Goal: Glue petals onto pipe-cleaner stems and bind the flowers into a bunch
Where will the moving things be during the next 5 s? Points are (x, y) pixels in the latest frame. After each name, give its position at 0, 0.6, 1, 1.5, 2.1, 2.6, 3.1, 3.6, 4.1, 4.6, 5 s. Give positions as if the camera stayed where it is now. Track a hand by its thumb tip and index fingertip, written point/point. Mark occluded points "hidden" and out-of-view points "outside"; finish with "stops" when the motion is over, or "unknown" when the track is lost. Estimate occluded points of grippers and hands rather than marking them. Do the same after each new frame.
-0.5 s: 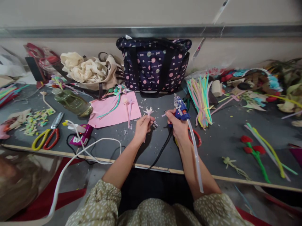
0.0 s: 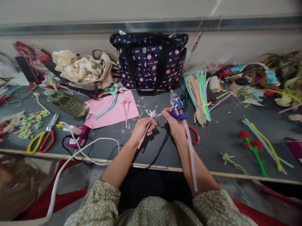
blue hot glue gun: (177, 108) (174, 108) (172, 110) (172, 109) (175, 110) (169, 111) (167, 112) (181, 108) (172, 109) (169, 111) (164, 115)
pink pipe-cleaner flower: (150, 122) (151, 123) (152, 124) (152, 124) (152, 122) (152, 124) (152, 124) (148, 117) (144, 115) stops
left hand: (153, 119)/(156, 124) (156, 121)/(156, 128) (156, 121)/(157, 128) (156, 122)/(157, 128) (155, 121)/(157, 127) (154, 122)/(157, 128) (155, 123)/(158, 129) (150, 115)/(153, 116) (146, 114)/(145, 115) stops
right hand: (164, 111)/(166, 112) (161, 113)/(164, 113) (161, 113)/(164, 113) (161, 113)/(166, 114) (162, 113)/(166, 114) (160, 115)/(164, 114) (159, 116)/(163, 114) (169, 108)/(170, 110) (165, 110)/(163, 113) (163, 114)/(160, 117) (157, 118)/(156, 120)

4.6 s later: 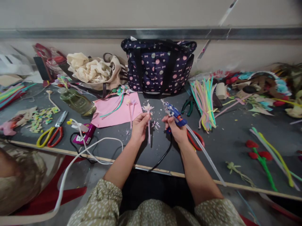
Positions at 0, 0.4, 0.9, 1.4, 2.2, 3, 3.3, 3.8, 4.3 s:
blue hot glue gun: (175, 115) (170, 118) (167, 120) (166, 120) (169, 119) (161, 120) (168, 116) (165, 118) (172, 116)
left hand: (151, 115)/(149, 115) (150, 115)/(149, 116) (151, 116)/(149, 117) (151, 116)/(150, 118) (150, 116)/(148, 117) (148, 114)/(146, 116) (149, 114)/(146, 117) (156, 118)/(153, 120) (156, 118)/(154, 119)
right hand: (169, 117)/(165, 120) (163, 121)/(161, 122) (158, 123)/(159, 127) (158, 124)/(162, 129) (160, 122)/(164, 125) (160, 125)/(162, 122) (162, 121)/(164, 120) (158, 122)/(160, 122) (161, 119)/(163, 120)

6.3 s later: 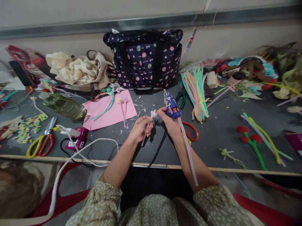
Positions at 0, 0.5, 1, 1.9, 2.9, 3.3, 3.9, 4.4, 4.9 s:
blue hot glue gun: (172, 106) (169, 107) (168, 107) (165, 109) (166, 108) (167, 107) (169, 107) (169, 109) (159, 114)
pink pipe-cleaner flower: (151, 121) (151, 123) (151, 123) (148, 121) (150, 121) (149, 120) (141, 115) (133, 111) (135, 113)
left hand: (153, 118)/(151, 121) (153, 118)/(151, 121) (154, 119)/(151, 122) (152, 118)/(150, 121) (153, 118)/(151, 121) (151, 117)/(150, 120) (143, 113)/(142, 116) (136, 113)/(135, 115) (135, 110)/(137, 111)
right hand: (159, 111)/(162, 110) (159, 112)/(162, 111) (158, 112)/(162, 111) (155, 113)/(160, 113) (156, 113)/(161, 111) (157, 112)/(161, 111) (158, 111)/(161, 111) (157, 112)/(161, 112) (152, 118)/(150, 118)

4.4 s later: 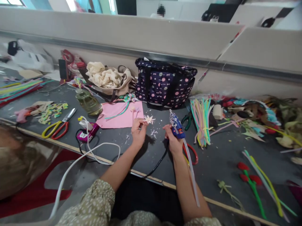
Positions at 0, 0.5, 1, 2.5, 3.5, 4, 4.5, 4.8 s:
blue hot glue gun: (176, 126) (167, 128) (163, 131) (164, 131) (163, 126) (155, 123) (175, 124) (172, 125)
pink pipe-cleaner flower: (145, 121) (146, 122) (147, 125) (148, 125) (139, 122) (136, 122) (150, 127) (154, 127)
left hand: (148, 122)/(146, 124) (147, 120)/(148, 121) (149, 121)/(148, 123) (150, 122)/(150, 125) (140, 118)/(140, 121) (137, 117)/(137, 121) (153, 124)/(152, 125) (157, 128)/(155, 128)
right hand: (166, 126)/(169, 127) (161, 131)/(158, 131) (155, 134)/(155, 135) (155, 134)/(159, 140) (158, 131)/(160, 130) (154, 128)/(157, 125) (163, 124)/(169, 124) (162, 125)/(163, 126)

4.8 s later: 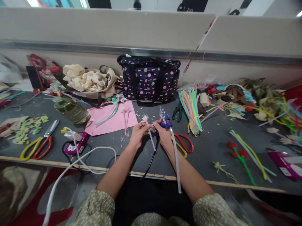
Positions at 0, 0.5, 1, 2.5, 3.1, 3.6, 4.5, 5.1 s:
blue hot glue gun: (165, 120) (164, 120) (166, 119) (168, 119) (167, 119) (167, 120) (170, 120) (156, 125)
pink pipe-cleaner flower: (148, 126) (148, 127) (148, 128) (151, 132) (151, 133) (151, 132) (147, 124) (144, 122)
left hand: (151, 125)/(149, 126) (152, 126)/(147, 127) (153, 127)/(148, 128) (155, 130)/(153, 132) (155, 130)/(154, 132) (155, 131)/(154, 133) (149, 123)/(149, 125) (146, 122)/(145, 124)
right hand: (155, 122)/(157, 123) (154, 123)/(155, 123) (157, 123)/(158, 122) (159, 122)/(163, 123) (158, 123)/(162, 123) (158, 124)/(161, 124) (160, 121)/(162, 122) (147, 130)/(151, 127)

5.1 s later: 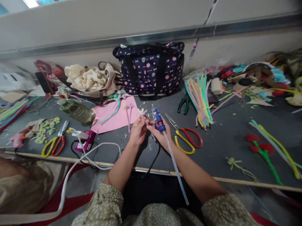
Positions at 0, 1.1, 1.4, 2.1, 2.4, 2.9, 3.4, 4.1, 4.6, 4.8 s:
blue hot glue gun: (158, 120) (167, 117) (168, 116) (160, 123) (160, 123) (160, 123) (159, 123) (164, 116) (156, 118) (153, 119)
pink pipe-cleaner flower: (144, 118) (143, 121) (145, 121) (143, 120) (143, 120) (143, 121) (143, 121) (138, 121) stops
left hand: (146, 118)/(146, 120) (144, 118)/(145, 119) (147, 119)/(147, 120) (144, 118)/(145, 119) (144, 118)/(145, 119) (144, 118)/(144, 119) (144, 118)/(144, 120) (138, 116)/(139, 118) stops
right hand: (148, 127)/(152, 123) (158, 118)/(156, 124) (159, 118)/(158, 121) (150, 125)/(152, 129) (150, 126)/(154, 132) (150, 127)/(155, 134) (149, 126)/(155, 133) (158, 121)/(161, 121) unknown

